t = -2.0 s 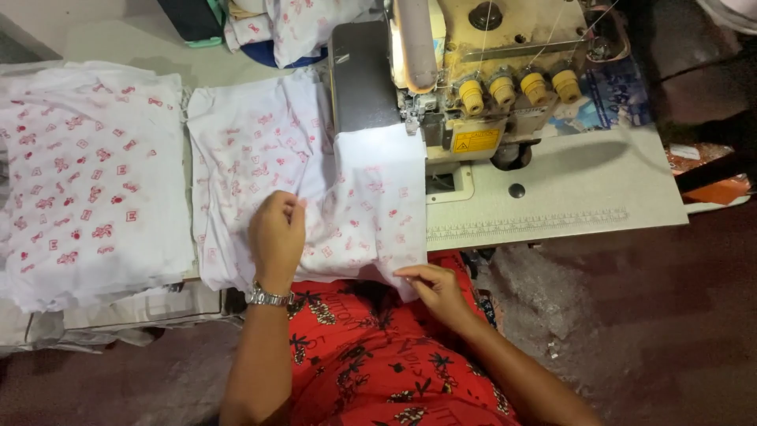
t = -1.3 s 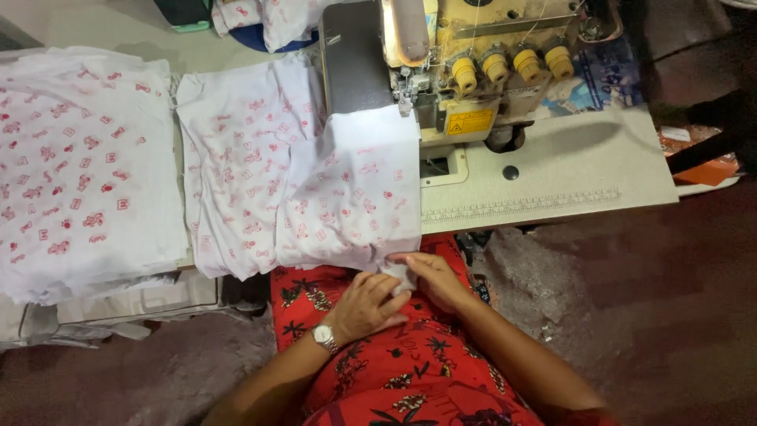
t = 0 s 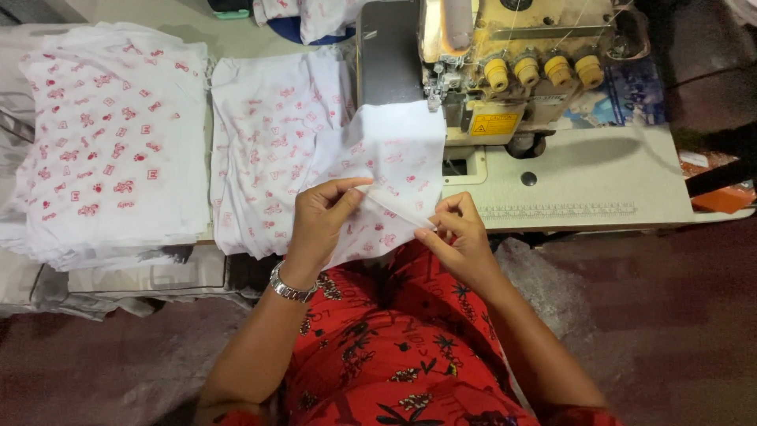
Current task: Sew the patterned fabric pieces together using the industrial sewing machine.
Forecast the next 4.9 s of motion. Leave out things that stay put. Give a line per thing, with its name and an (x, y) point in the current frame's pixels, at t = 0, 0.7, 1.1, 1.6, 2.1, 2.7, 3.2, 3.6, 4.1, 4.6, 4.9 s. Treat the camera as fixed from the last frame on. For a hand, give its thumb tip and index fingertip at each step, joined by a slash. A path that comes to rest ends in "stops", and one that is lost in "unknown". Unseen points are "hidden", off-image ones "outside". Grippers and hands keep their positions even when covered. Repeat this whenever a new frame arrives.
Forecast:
white fabric piece with red print: (386, 178) (377, 164) (378, 170) (373, 166) (373, 166) (374, 188) (376, 193) (376, 192) (375, 191) (377, 193) (381, 194)
left hand: (360, 192)/(368, 184) (362, 196)/(364, 205) (344, 182)/(348, 183) (358, 200)/(362, 187) (359, 206)/(365, 187) (398, 293)/(405, 290) (436, 304)/(422, 306) (435, 307)/(422, 309) (434, 309)/(421, 310) (425, 312)/(418, 310) (379, 306)/(382, 306)
right hand: (416, 231)/(423, 231) (372, 203)/(375, 201) (349, 247)/(357, 252) (362, 193)/(369, 193) (366, 191)/(374, 191) (440, 168)/(462, 158) (430, 199)/(448, 181) (431, 212)/(444, 195) (431, 233)/(434, 225) (437, 233)/(447, 228) (442, 230)/(432, 231)

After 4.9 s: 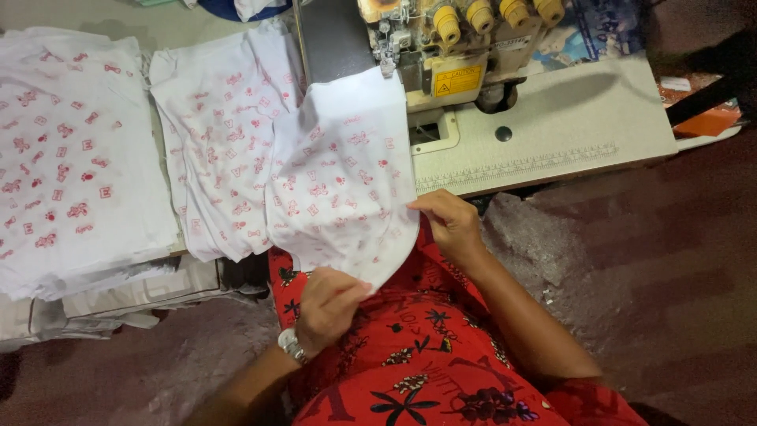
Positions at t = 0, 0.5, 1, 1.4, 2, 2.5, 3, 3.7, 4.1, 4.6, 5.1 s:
white fabric piece with red print: (349, 175) (355, 155) (359, 140) (365, 135) (370, 130) (375, 131) (375, 130) (370, 121) (367, 109) (366, 87) (357, 60)
left hand: (364, 291)/(368, 290) (320, 176)/(322, 176) (323, 97)/(322, 109) (356, 93)/(357, 94) (360, 90)/(360, 87) (358, 88)/(357, 84) (357, 87)/(357, 83) (355, 75)/(354, 73) (350, 55)/(344, 65) (351, 58)/(341, 33) (344, 58)/(335, 32)
right hand: (419, 203)/(408, 205) (410, 208)/(411, 205) (393, 214)/(396, 209) (404, 207)/(408, 199) (407, 204)/(411, 200) (414, 205)/(415, 199) (413, 209)/(414, 203) (410, 201)/(412, 195) (407, 181)/(411, 176) (403, 153)/(406, 145) (400, 120)/(404, 115)

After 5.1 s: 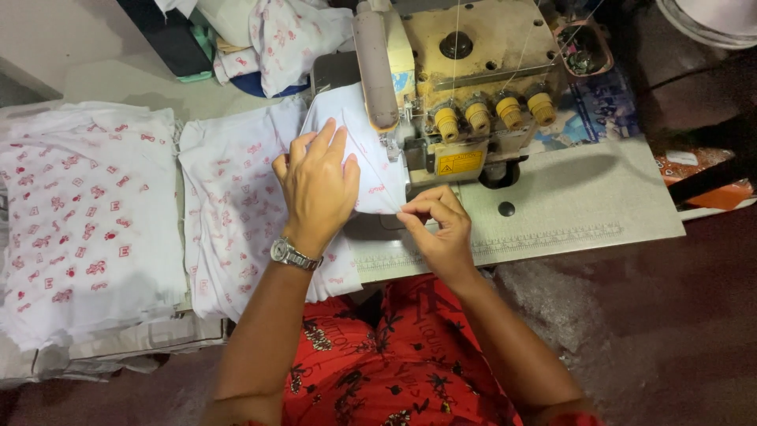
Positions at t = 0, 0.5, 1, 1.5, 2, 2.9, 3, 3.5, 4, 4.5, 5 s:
white fabric piece with red print: (361, 160) (354, 142) (346, 135) (339, 136) (333, 137) (388, 241) (398, 236) (402, 229) (368, 322) (305, 373) (200, 328)
left hand: (350, 157)/(343, 134) (345, 140)/(332, 117) (337, 124)/(319, 103) (326, 111)/(310, 99) (307, 116)/(304, 114) (364, 263)/(357, 233) (376, 261)/(364, 226) (368, 256)/(356, 252) (368, 287)/(371, 269) (160, 399)/(167, 385) outside
right hand: (399, 213)/(403, 210) (399, 186)/(399, 181) (397, 183)/(398, 163) (398, 236)/(398, 219) (392, 251)/(389, 243) (415, 199)/(411, 206) (422, 182)/(420, 192) (431, 184)/(429, 177) (355, 299)/(343, 256) (419, 335)/(430, 321) (233, 188)/(247, 185)

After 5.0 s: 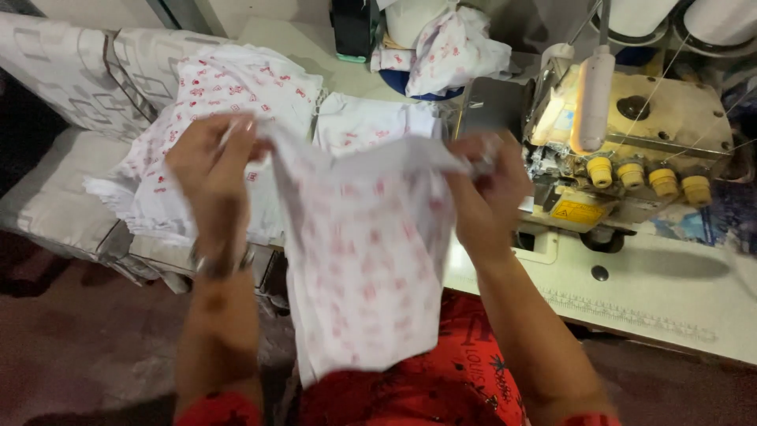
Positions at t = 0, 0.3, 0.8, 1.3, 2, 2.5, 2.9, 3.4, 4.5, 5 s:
white fabric piece with red print: (364, 254) (363, 197) (366, 176) (358, 179) stops
white fabric piece with red print: (242, 112) (242, 112) (242, 112) (242, 112) (227, 134) (223, 131) (239, 134) (167, 125) (214, 113) (224, 130)
left hand: (248, 124)/(249, 122) (332, 138)/(319, 116) (329, 193)/(329, 176) (231, 225)/(236, 216) (214, 204)/(210, 200) (216, 206)/(196, 157) (155, 145)/(156, 156) (10, 116)/(47, 104) (67, 115)/(102, 93) (215, 201)/(215, 174)
right hand: (445, 153)/(459, 154) (368, 156)/(382, 115) (354, 202)/(350, 184) (271, 204)/(267, 193) (241, 199)/(229, 181) (215, 186)/(214, 185) (238, 204)/(226, 180) (246, 203)/(226, 185) (254, 205)/(226, 203) (249, 210)/(230, 203)

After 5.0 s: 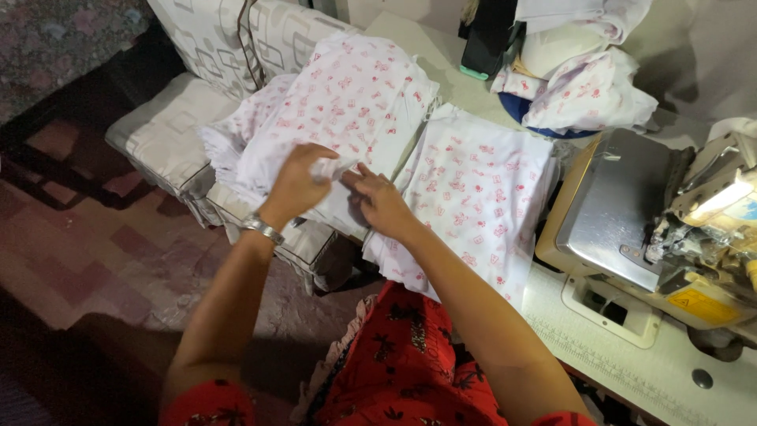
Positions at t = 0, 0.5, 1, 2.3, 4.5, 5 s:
white fabric piece with red print: (341, 116) (337, 116) (334, 122) (336, 111) hidden (504, 167)
left hand: (327, 185)/(337, 160) (311, 171)/(322, 183) (320, 198)/(321, 195) (303, 157)/(303, 135) unknown
right hand: (355, 202)/(341, 190) (362, 195)/(345, 176) (353, 191)/(343, 183) (314, 152)/(319, 153) (466, 215)/(459, 205) (533, 223)/(534, 231)

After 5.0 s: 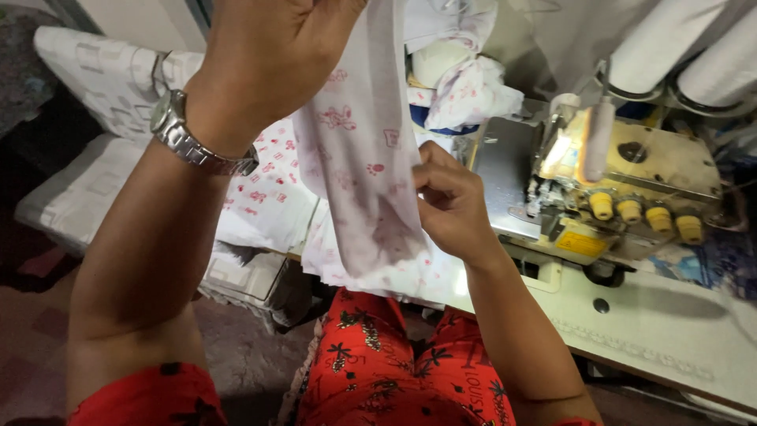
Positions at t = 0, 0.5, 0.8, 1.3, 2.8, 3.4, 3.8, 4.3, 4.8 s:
white fabric piece with red print: (361, 148) (403, 141) (412, 167) (443, 216) (471, 248) (474, 252) (476, 259) (479, 265) (498, 274)
left hand: outside/(293, 24) outside/(361, 3) outside/(379, 17) (345, 98)/(348, 100) (534, 189)/(537, 185) (533, 193)/(535, 190) (541, 208)/(544, 204) (539, 210)/(538, 209) (529, 234)/(533, 223)
right hand: (397, 189)/(399, 195) (429, 198)/(437, 179) (458, 218)/(465, 224) (545, 345)/(555, 340) (500, 256)/(514, 255) (520, 258)/(532, 260) (513, 260)/(533, 257) (515, 266)/(528, 265) (516, 277)/(526, 277)

